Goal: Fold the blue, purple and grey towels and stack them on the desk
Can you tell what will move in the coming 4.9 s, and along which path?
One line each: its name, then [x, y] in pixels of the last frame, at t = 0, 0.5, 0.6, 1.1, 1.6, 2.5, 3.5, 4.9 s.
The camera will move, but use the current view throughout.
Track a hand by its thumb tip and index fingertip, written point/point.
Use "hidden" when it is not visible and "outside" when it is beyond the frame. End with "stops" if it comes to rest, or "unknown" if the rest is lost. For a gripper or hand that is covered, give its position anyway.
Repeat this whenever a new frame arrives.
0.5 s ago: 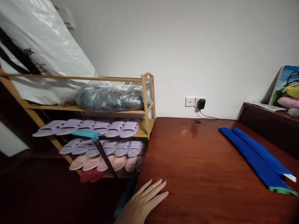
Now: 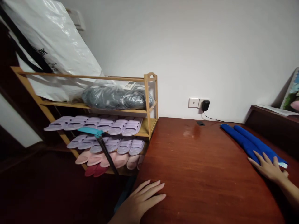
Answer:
blue towel with green edging: [250, 155] [246, 149] [239, 148] [201, 200] [204, 195] outside [174, 182] [173, 191]
left hand: outside/[167, 196] outside/[168, 201] outside/[168, 201] outside/[168, 203] outside outside [156, 190]/[163, 171] [173, 199]/[174, 176]

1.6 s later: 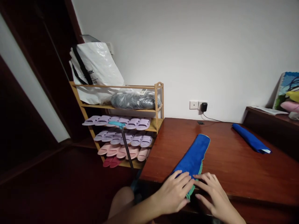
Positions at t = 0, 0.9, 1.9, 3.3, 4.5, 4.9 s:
blue towel with green edging: [192, 161] [182, 176] [174, 157] [173, 161] [185, 160] [183, 159]
left hand: [192, 203]/[197, 182] [166, 162]/[168, 162] [161, 159]/[166, 149] [173, 165]/[174, 153] unknown
right hand: [199, 197]/[191, 182] [200, 172]/[196, 167] [180, 152]/[179, 148] [179, 170]/[176, 158] [207, 158]/[206, 150] [186, 163]/[185, 152]

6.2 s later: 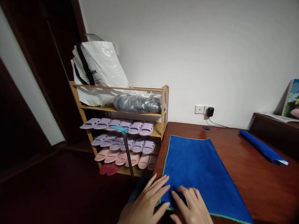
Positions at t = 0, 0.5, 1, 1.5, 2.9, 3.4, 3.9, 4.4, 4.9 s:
blue towel with green edging: [196, 171] [197, 170] [197, 171] [198, 172] [220, 177] [228, 180] [220, 177] [218, 178] [217, 173]
left hand: [165, 205]/[172, 186] [160, 190]/[170, 186] [160, 189]/[166, 193] [162, 195]/[170, 190] [181, 187]/[184, 172] [174, 189]/[181, 174] [170, 177]/[176, 166] [177, 175]/[180, 161] [177, 175]/[181, 160]
right hand: [173, 215]/[173, 192] [165, 207]/[164, 194] [171, 189]/[171, 199] [173, 185]/[176, 197] unknown

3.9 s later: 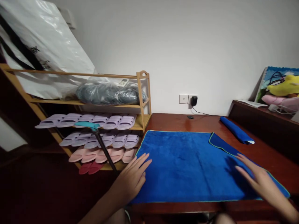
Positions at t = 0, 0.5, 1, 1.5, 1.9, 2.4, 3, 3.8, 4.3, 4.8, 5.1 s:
blue towel with green edging: [196, 165] [196, 164] [196, 160] [198, 160] [195, 161] [192, 159] [190, 158] [197, 158] [197, 157] [198, 160] [198, 160]
left hand: [145, 173]/[152, 161] [154, 170]/[158, 154] [154, 169]/[159, 153] [154, 169]/[158, 153] [154, 168]/[157, 154] [161, 143]/[159, 138] [160, 133]/[159, 128] [159, 132]/[158, 127] [157, 166]/[159, 152] [157, 179]/[163, 161] unknown
right hand: [230, 172]/[225, 157] [235, 148]/[235, 143] [237, 137]/[243, 134] [237, 132]/[243, 135] [219, 141]/[221, 136] [221, 137]/[223, 133] [218, 135]/[219, 130] [247, 162]/[243, 151] [257, 177]/[247, 166] [224, 174]/[221, 157] [223, 179]/[219, 162]

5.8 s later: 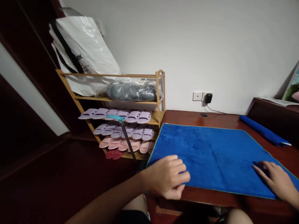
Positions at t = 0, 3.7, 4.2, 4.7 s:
blue towel with green edging: [213, 156] [216, 149] [210, 123] [206, 123]
left hand: [181, 184]/[181, 182] [184, 98]/[181, 102] [172, 91]/[169, 89] [168, 91]/[168, 90]
right hand: [255, 169]/[256, 166] [278, 144]/[273, 145] [279, 101]/[274, 103] [267, 103]/[265, 97]

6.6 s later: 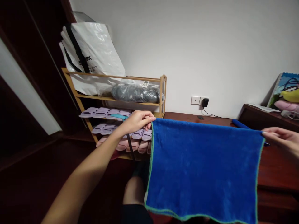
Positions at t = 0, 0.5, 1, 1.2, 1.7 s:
blue towel with green edging: [205, 169] [193, 154] [189, 157] [187, 156] [186, 156]
left hand: [157, 119]/[154, 123] [164, 120]/[157, 124] [165, 126]/[164, 124] [167, 128]/[167, 125] [181, 135]/[180, 130]

